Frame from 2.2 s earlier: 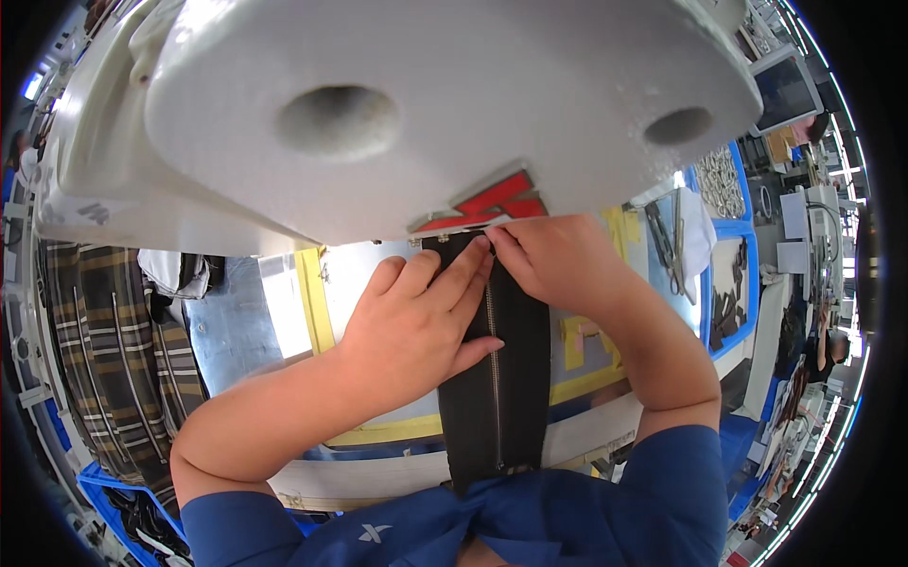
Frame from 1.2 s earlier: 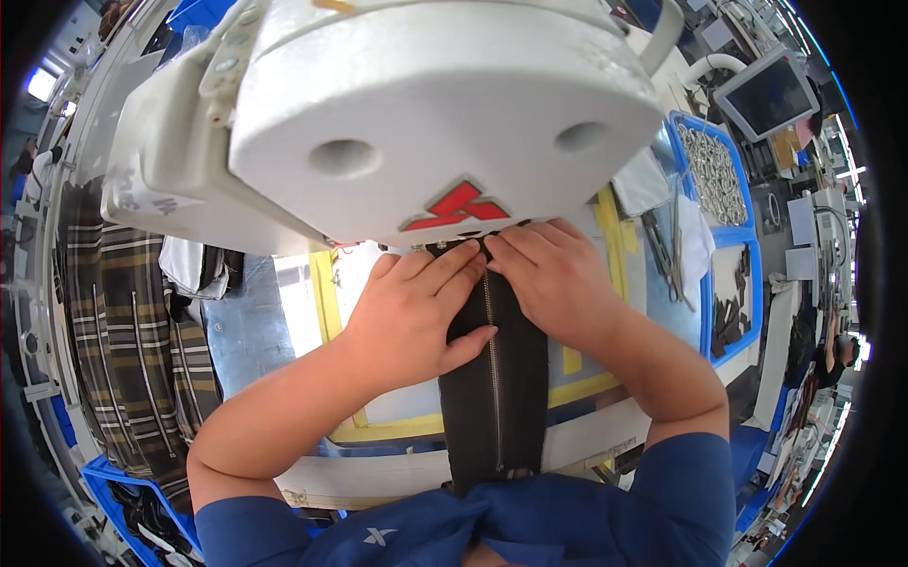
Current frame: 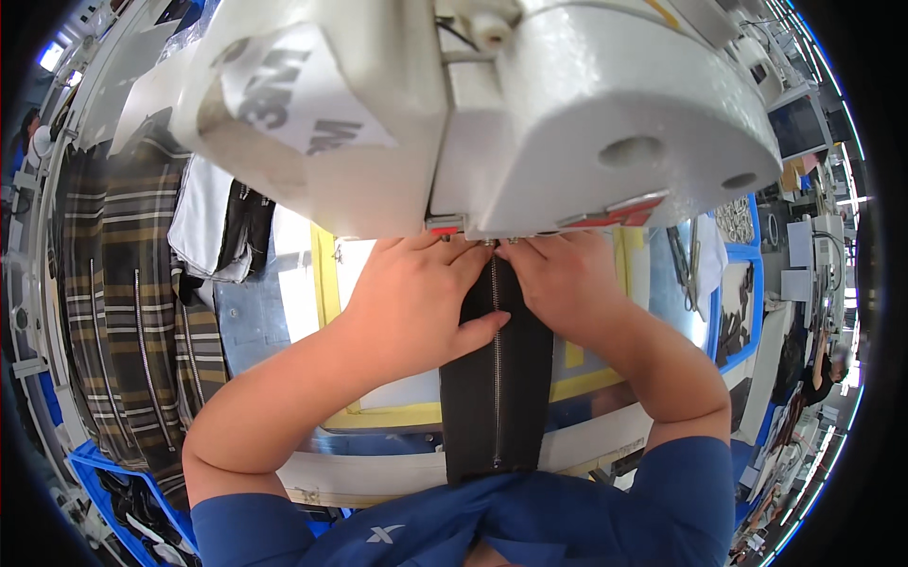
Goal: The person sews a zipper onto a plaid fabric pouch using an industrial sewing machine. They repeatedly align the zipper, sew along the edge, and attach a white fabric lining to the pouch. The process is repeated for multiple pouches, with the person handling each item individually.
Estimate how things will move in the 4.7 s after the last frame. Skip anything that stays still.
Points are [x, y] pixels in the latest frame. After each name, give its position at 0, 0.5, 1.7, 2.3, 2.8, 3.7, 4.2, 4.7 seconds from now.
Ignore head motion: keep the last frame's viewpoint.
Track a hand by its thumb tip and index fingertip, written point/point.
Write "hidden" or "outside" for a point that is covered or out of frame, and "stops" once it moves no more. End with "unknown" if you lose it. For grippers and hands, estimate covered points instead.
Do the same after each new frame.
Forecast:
white fabric lining with zipper edge: [211, 220] [211, 220] [211, 220] [211, 220] [211, 220] [450, 334] [501, 341] [510, 355]
left hand: [492, 318]/[480, 247] [496, 327]/[486, 243] [489, 351]/[477, 231] [486, 348]/[473, 238] [485, 345]/[477, 233] [454, 396]/[437, 399] [444, 296]/[451, 266] [450, 318]/[465, 302]
right hand: [519, 265]/[510, 245] [501, 278]/[506, 243] [475, 323]/[504, 227] [475, 330]/[503, 234] [475, 325]/[502, 231] [489, 341]/[471, 274] [513, 303]/[510, 273] [516, 318]/[521, 307]

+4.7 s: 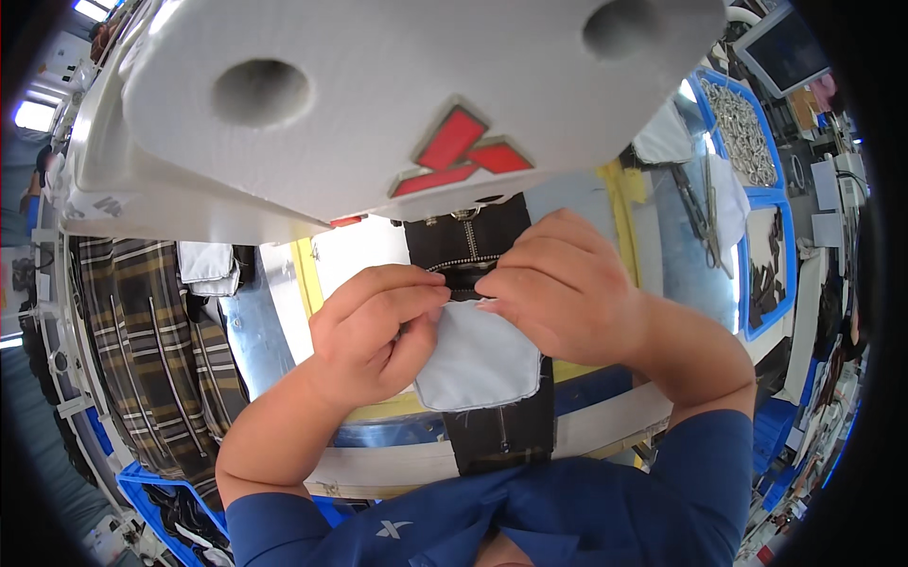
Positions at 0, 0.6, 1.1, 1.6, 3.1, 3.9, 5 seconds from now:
white fabric lining with zipper edge: [477, 342] [477, 350] [478, 352] [480, 330] [481, 266] [474, 264] [495, 254]
left hand: [428, 304]/[437, 287] [447, 306]/[450, 292] [452, 304]/[453, 294] [430, 259]/[414, 264] [394, 225]/[393, 201] [406, 210]/[397, 192] [415, 215]/[405, 187]
right hand: [497, 298]/[497, 286] [493, 302]/[491, 291] [485, 299]/[481, 288] [482, 252]/[490, 246] [476, 185]/[492, 186] [486, 183]/[487, 177] [488, 175]/[504, 175]

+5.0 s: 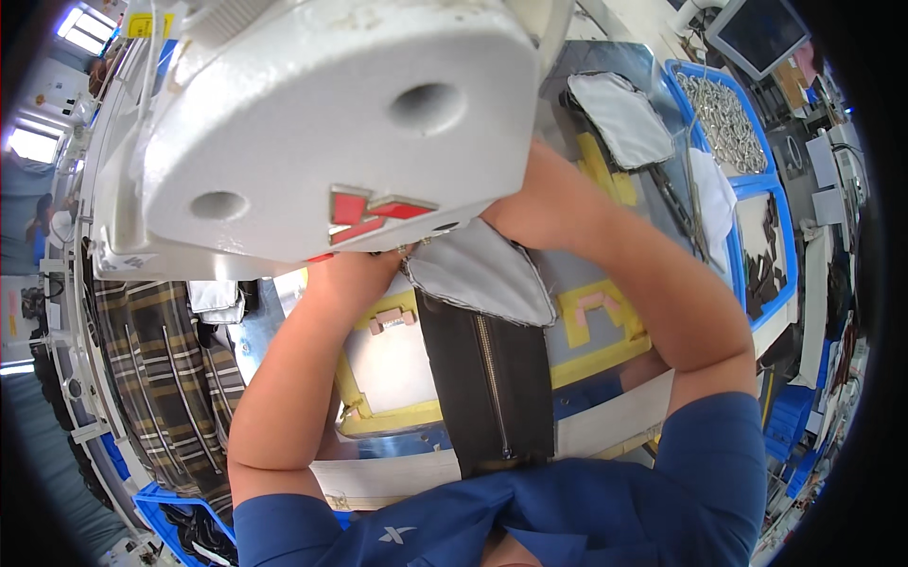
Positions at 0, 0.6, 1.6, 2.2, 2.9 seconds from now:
left hand: [405, 239]/[393, 213] [401, 233]/[395, 200] [479, 351]/[464, 275] [470, 352]/[465, 278] [450, 363]/[442, 287]
right hand: [469, 196]/[486, 193] [466, 198]/[483, 196] [467, 202]/[489, 194] [473, 195]/[488, 191] [483, 207]/[467, 198]

